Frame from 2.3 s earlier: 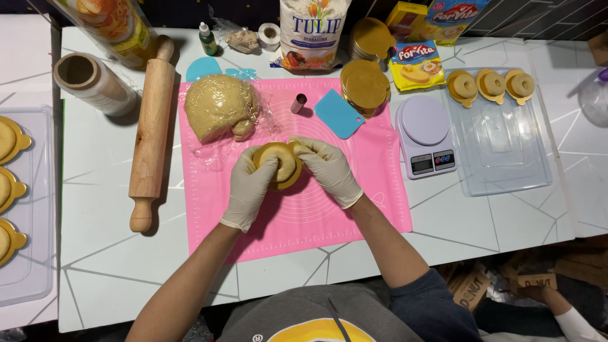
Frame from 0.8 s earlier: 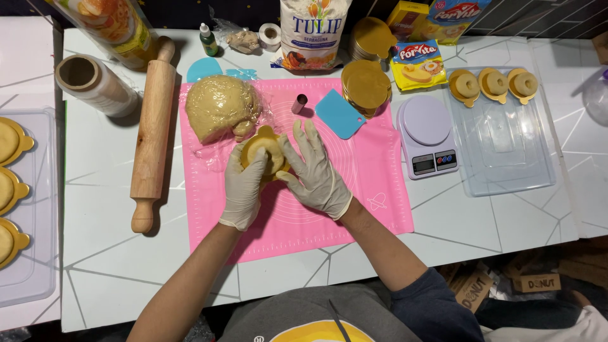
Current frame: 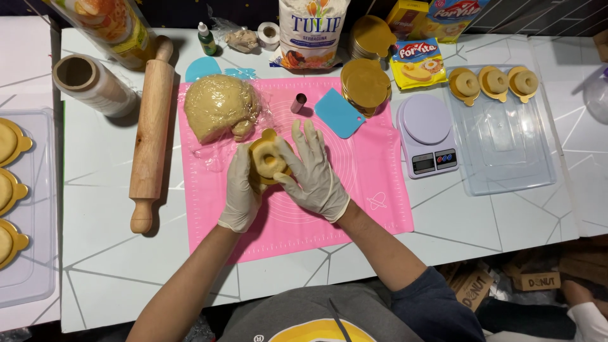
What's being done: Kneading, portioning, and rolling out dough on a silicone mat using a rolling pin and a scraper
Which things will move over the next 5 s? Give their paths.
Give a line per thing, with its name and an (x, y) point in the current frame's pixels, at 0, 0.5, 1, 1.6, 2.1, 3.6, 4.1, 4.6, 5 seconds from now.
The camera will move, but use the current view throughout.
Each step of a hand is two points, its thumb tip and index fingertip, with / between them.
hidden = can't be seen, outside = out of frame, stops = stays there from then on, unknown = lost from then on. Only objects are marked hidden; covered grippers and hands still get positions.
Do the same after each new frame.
dough ring on gold cardboard base: (269, 159) (268, 158) (269, 158) (288, 144) (282, 154) (482, 116) (480, 116) (475, 113) (475, 113)
left hand: (244, 142)/(256, 143) (230, 140)/(254, 136) (233, 141)/(255, 138) (223, 145)/(258, 129) (274, 153)/(261, 136) (287, 170)/(284, 143) (287, 171)/(284, 143) (288, 171)/(284, 143) (280, 164)/(282, 139)
right hand: (275, 176)/(276, 139) (300, 151)/(298, 128) (299, 150)/(294, 132) (309, 139)/(305, 143) (299, 149)/(297, 150) (488, 119)/(488, 137) (465, 131)/(484, 131) (473, 131)/(482, 131) (353, 177)/(346, 173)

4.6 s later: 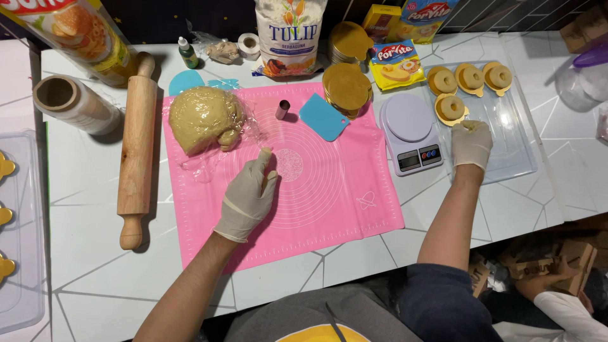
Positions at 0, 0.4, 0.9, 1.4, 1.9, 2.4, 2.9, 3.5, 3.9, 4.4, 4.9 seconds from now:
small lump of dough scraps: (229, 139) (229, 139) (229, 139) (229, 139) (229, 139) (223, 138) (264, 156) (325, 161) stops
left hand: (274, 176)/(268, 149) (265, 170)/(265, 146) (222, 165)/(209, 168) (197, 145)/(188, 150) (206, 140)/(194, 141) (208, 141)/(199, 146) (207, 143)/(199, 147) (208, 143)/(202, 153) (209, 145)/(204, 155) (206, 145)/(199, 154) (211, 153)/(197, 164)
right hand: (453, 125)/(461, 125) (336, 178)/(330, 174) (275, 186)/(278, 193) (276, 188)/(278, 193) (222, 200)/(214, 182) (210, 143)/(222, 121) (256, 164)/(260, 153) (358, 151)/(354, 139) (422, 167)/(420, 157) (419, 167)/(418, 169) (425, 170)/(424, 175)

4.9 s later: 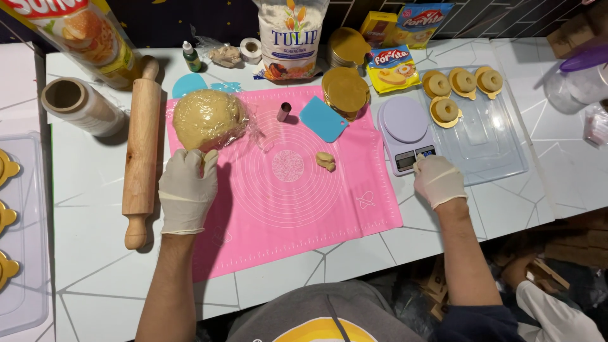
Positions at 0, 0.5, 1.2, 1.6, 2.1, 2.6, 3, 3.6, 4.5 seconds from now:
small lump of dough scraps: (326, 161) (326, 161) (323, 166) (324, 167) (385, 127) (411, 117) stops
blue dough scraper: (324, 119) (324, 119) (324, 119) (324, 119) (324, 119) (324, 119) (324, 119) (323, 120) (294, 145)
sheet of clear plastic wrap: (220, 125) (221, 126) (221, 125) (220, 126) (219, 127) (220, 126) (220, 125) (221, 125) (207, 106)
left hand: (215, 154)/(201, 165) (216, 154)/(202, 166) (215, 152)/(200, 170) (215, 152)/(201, 170) (215, 152)/(202, 171) (214, 152)/(200, 169) (212, 151)/(199, 168) (201, 143)/(193, 160) (168, 87)/(167, 86)
right hand: (422, 170)/(420, 175) (381, 161)/(380, 158) (317, 168)/(311, 153) (316, 172)/(312, 151) (374, 131)/(387, 118) (376, 134)/(369, 141) (295, 196)/(298, 198) (315, 147)/(329, 125) (297, 151)/(301, 151)

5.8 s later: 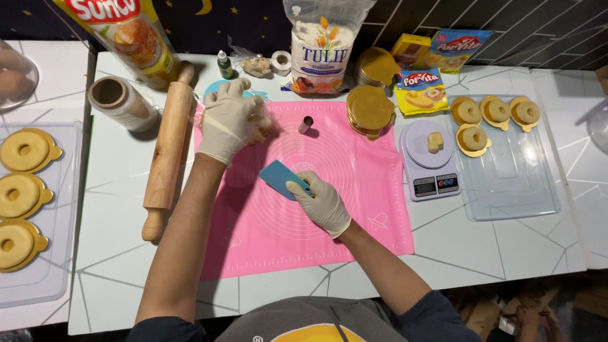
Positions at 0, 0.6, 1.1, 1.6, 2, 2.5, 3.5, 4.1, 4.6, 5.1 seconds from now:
blue dough scraper: (284, 181) (295, 170) (247, 136) (241, 134) (243, 138) (242, 150) (239, 141) (235, 145) (248, 168) (263, 171)
small metal tube cutter: (305, 124) (305, 124) (305, 124) (305, 124) (305, 124) (305, 124) (314, 135) (316, 142) stops
curved strip of dough: hidden hidden hidden hidden hidden hidden (235, 153) (236, 154) (230, 160) (259, 176)
large dough ball: (245, 125) (245, 125) (245, 125) (245, 125) (245, 125) (245, 125) (228, 122) (228, 122) (231, 124) (233, 130)
sheet of clear plastic wrap: (250, 105) (235, 112) stops
left hand: (261, 137)/(259, 108) (197, 92)/(165, 60) (258, 179)/(257, 172) (224, 140)/(222, 123) (226, 145)/(224, 134) (227, 159)/(226, 148) (228, 164)/(200, 131) (244, 165)/(196, 126) (245, 172)/(209, 123) (246, 170)/(244, 166)
right hand: (289, 185)/(294, 184) (299, 175)/(305, 170) (265, 138)/(252, 127) (244, 131)/(234, 126) (248, 138)/(241, 134) (254, 150)/(247, 147) (252, 143)/(248, 137) (247, 145)/(244, 138) (264, 181)/(257, 165) (280, 172)/(282, 162)

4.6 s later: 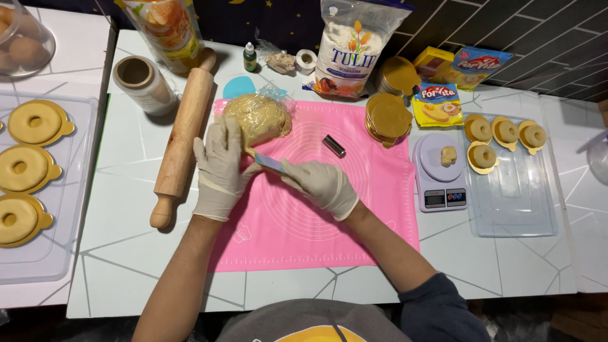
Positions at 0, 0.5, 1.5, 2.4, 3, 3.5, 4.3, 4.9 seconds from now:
blue dough scraper: (272, 164) (284, 170) (262, 158) (324, 149) (364, 194) stops
curved strip of dough: (252, 155) (278, 173) (282, 189) (280, 193) (322, 195) stops
left hand: (262, 168)/(234, 115) (264, 166)/(262, 161) (293, 204)/(281, 174) (293, 199)/(276, 186) (274, 159)/(275, 157) (290, 151)/(243, 82) (319, 174)/(308, 135) (307, 207)/(301, 168)
right hand: (286, 179)/(281, 162) (301, 171)/(305, 161) (269, 158)/(262, 141) (328, 156)/(335, 141) (374, 185)/(374, 174) (367, 184)/(373, 172) (358, 200)/(373, 172) (360, 202)/(376, 176)

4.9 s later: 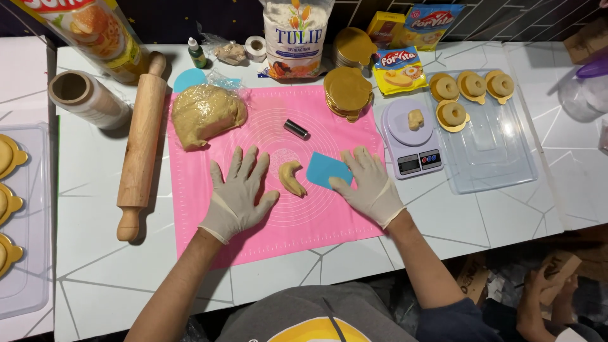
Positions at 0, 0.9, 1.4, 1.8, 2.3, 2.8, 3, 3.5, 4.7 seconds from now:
left hand: (277, 195)/(265, 158) (274, 179)/(254, 148) (274, 178)/(253, 147) (275, 178)/(254, 147) (273, 178)/(252, 147) (275, 177)/(251, 146) (275, 176)/(252, 146) (277, 186)/(261, 152) (283, 105)/(278, 87)
right hand: (331, 181)/(343, 152) (320, 180)/(336, 148) (322, 174)/(336, 147) (352, 152)/(349, 146) (371, 106)/(375, 107) (370, 103)/(377, 101) (370, 101)/(379, 100) (369, 96)/(380, 99) (358, 83)/(372, 77)

